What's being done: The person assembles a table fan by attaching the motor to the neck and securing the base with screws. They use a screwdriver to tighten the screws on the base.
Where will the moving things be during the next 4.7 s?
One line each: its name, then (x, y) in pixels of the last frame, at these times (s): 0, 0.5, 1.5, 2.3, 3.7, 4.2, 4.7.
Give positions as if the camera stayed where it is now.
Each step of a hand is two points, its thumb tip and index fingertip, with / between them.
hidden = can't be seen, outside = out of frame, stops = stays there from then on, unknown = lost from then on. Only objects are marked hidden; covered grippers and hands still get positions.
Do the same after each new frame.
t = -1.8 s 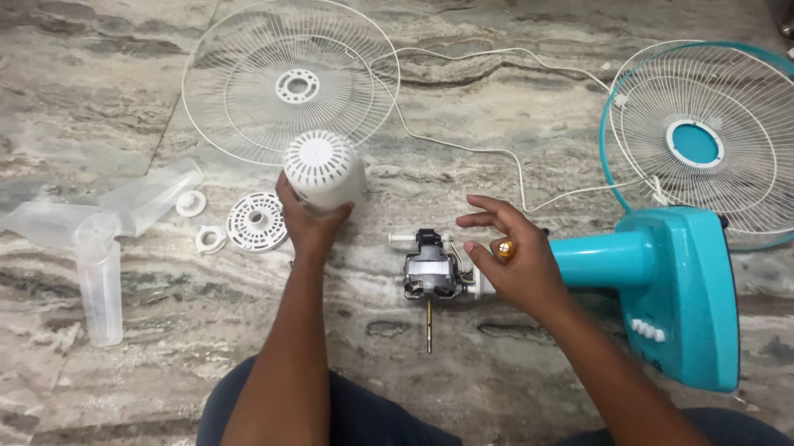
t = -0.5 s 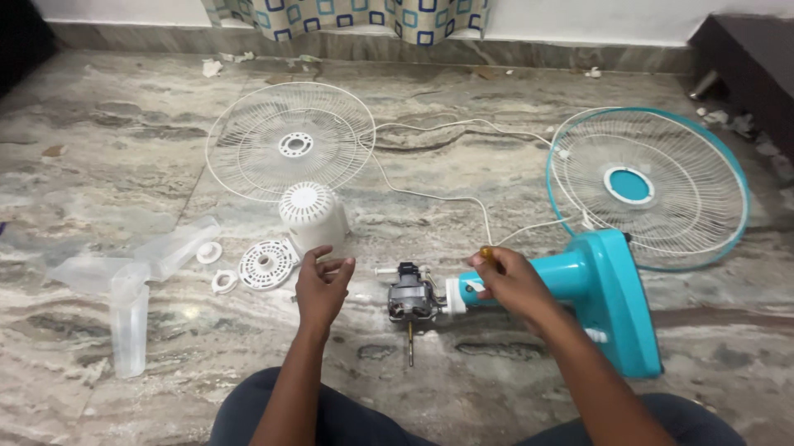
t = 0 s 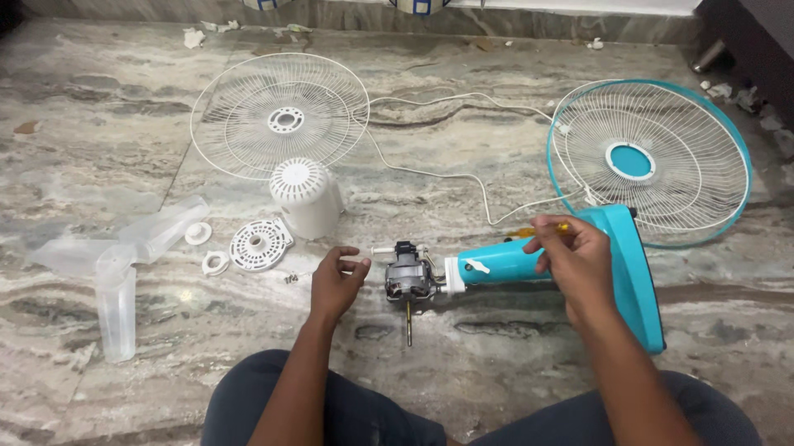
yellow screwdriver: (531, 230) (521, 244) (494, 221) (350, 249) (330, 284) stops
white wing bolt: (478, 265) (478, 265) (478, 265) hidden (469, 253) (452, 242) (450, 241)
teal fan stand with motor: (533, 260) (533, 260) (533, 260) (533, 260) (550, 242) (534, 230) (533, 230)
left hand: (369, 263)/(357, 253) (377, 259)/(383, 272) (382, 235)/(384, 249) (364, 256)/(350, 260) (466, 285)/(466, 241) (442, 273)/(448, 232) (443, 276)/(447, 232)
right hand: (539, 221)/(532, 223) (529, 206)/(524, 229) (472, 234)/(481, 216) (467, 250)/(462, 233) (483, 266)/(473, 248) (458, 256)/(452, 236) (455, 259)/(457, 238)

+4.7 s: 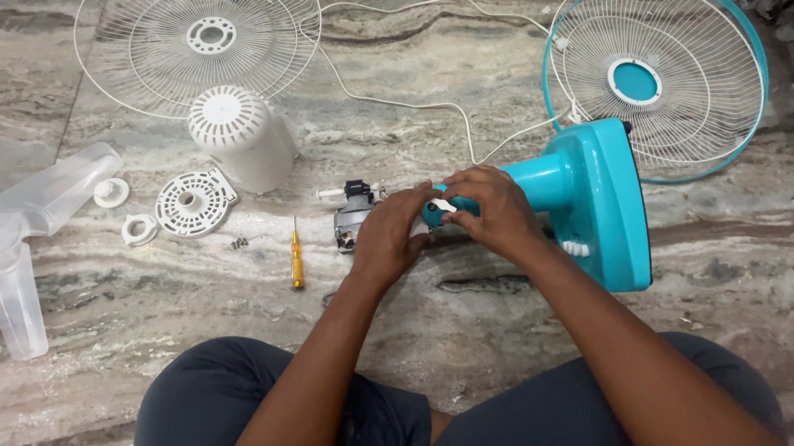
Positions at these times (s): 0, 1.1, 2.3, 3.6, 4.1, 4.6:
left hand: (430, 241)/(435, 191) (434, 242)/(430, 186) (428, 237)/(422, 191) (432, 241)/(429, 200) (431, 240)/(427, 211) (432, 241)/(436, 189)
right hand: (444, 222)/(447, 197) (455, 209)/(443, 205) (430, 213)/(460, 219) (455, 209)/(453, 192) (458, 200)/(454, 188) (446, 228)/(452, 190)

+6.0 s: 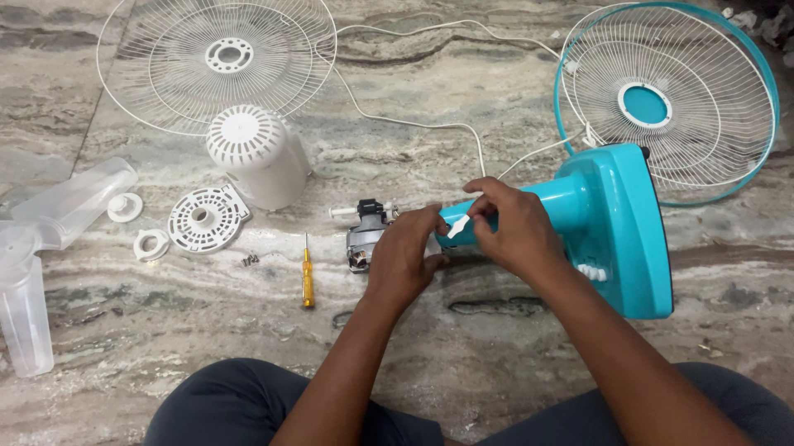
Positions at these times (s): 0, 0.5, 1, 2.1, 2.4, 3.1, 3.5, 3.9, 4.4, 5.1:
left hand: (446, 262)/(443, 216) (447, 264)/(445, 238) (443, 258)/(439, 223) (447, 261)/(444, 225) (447, 260)/(442, 235) (446, 259)/(443, 208) (445, 260)/(452, 209) (446, 258)/(445, 208) (444, 258)/(441, 229) (444, 262)/(444, 231)
right hand: (476, 218)/(468, 190) (486, 221)/(469, 184) (472, 231)/(445, 187) (472, 225)/(470, 190) (480, 221)/(460, 189) (480, 219)/(469, 189) (458, 240)/(461, 187) (476, 220)/(465, 184) (484, 224)/(453, 183) (478, 226)/(463, 194)

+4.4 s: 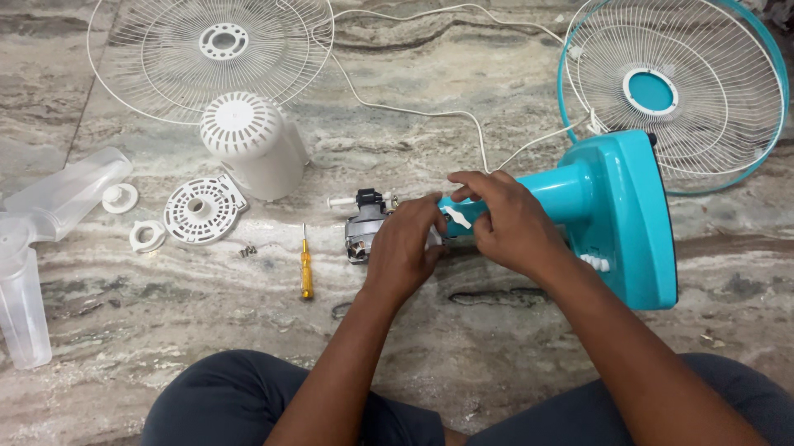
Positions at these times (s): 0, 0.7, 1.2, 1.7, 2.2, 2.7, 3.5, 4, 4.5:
left hand: (444, 251)/(440, 221) (443, 256)/(443, 223) (446, 255)/(441, 206) (447, 256)/(445, 203) (445, 257)/(448, 229) (446, 254)/(443, 225) (443, 253)/(440, 228) (443, 251)/(433, 236) (448, 255)/(440, 196)
right hand: (484, 217)/(452, 175) (477, 219)/(463, 186) (465, 229)/(456, 208) (482, 216)/(479, 196) (473, 222)/(464, 161) (475, 225)/(465, 192) (487, 219)/(469, 185) (489, 206)/(468, 183) (492, 210)/(469, 189)

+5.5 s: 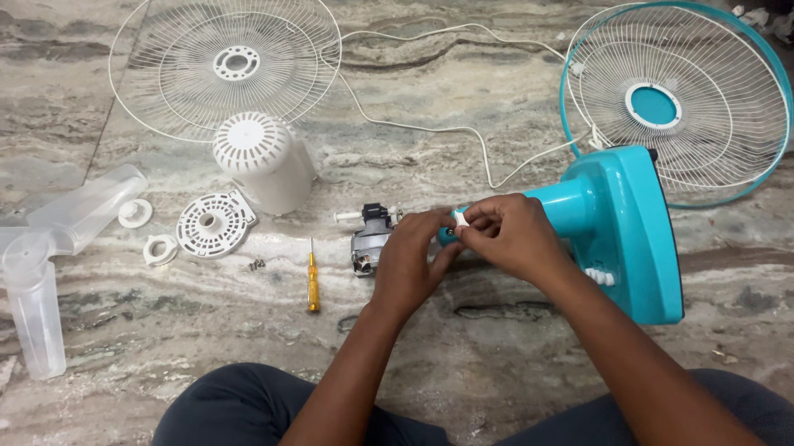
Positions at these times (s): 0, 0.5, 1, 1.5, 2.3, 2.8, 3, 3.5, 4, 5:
white wing bolt: (460, 219) (443, 221) (331, 201) (271, 230) (268, 232) (268, 232) (269, 232) hidden hidden (277, 236)
left hand: (460, 248)/(452, 222) (441, 231)/(437, 222) (338, 212)/(333, 189) (279, 239)/(267, 224) (278, 244)/(265, 217) (275, 247)/(264, 222) (274, 247)/(263, 222) (280, 231)/(270, 219) (353, 226)/(346, 218) (390, 270)/(376, 222)
right hand: (461, 230)/(464, 220) (455, 225)/(458, 205) (451, 231)/(449, 213) (450, 241)/(446, 225) (452, 241)/(447, 225) (452, 242)/(447, 226) (452, 242)/(447, 226) (450, 240)/(444, 228) (448, 238)/(444, 225) (460, 258)/(457, 232)

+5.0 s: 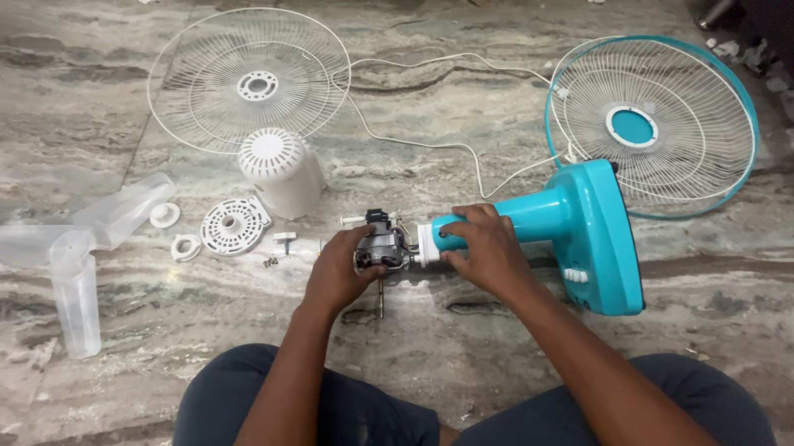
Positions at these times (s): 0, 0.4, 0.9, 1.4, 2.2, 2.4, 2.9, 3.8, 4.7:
teal fan stand with motor: (531, 219) (535, 222) (526, 218) (525, 218) (529, 216) (536, 210) (548, 211) (548, 215) (549, 223)
left hand: (385, 270)/(372, 226) (366, 266)/(347, 222) (386, 280)/(359, 221) (385, 274)/(349, 232) (394, 257)/(364, 247) (393, 254)/(360, 234) (395, 249)/(359, 218) (397, 248)/(353, 202) (398, 253)/(338, 191)
right hand: (449, 259)/(446, 235) (467, 228)/(459, 214) (456, 256)/(443, 214) (457, 258)/(445, 206) (474, 250)/(457, 210) (483, 233)/(465, 203) (480, 232)/(473, 201) (483, 223)/(473, 200) (480, 241)/(474, 215)

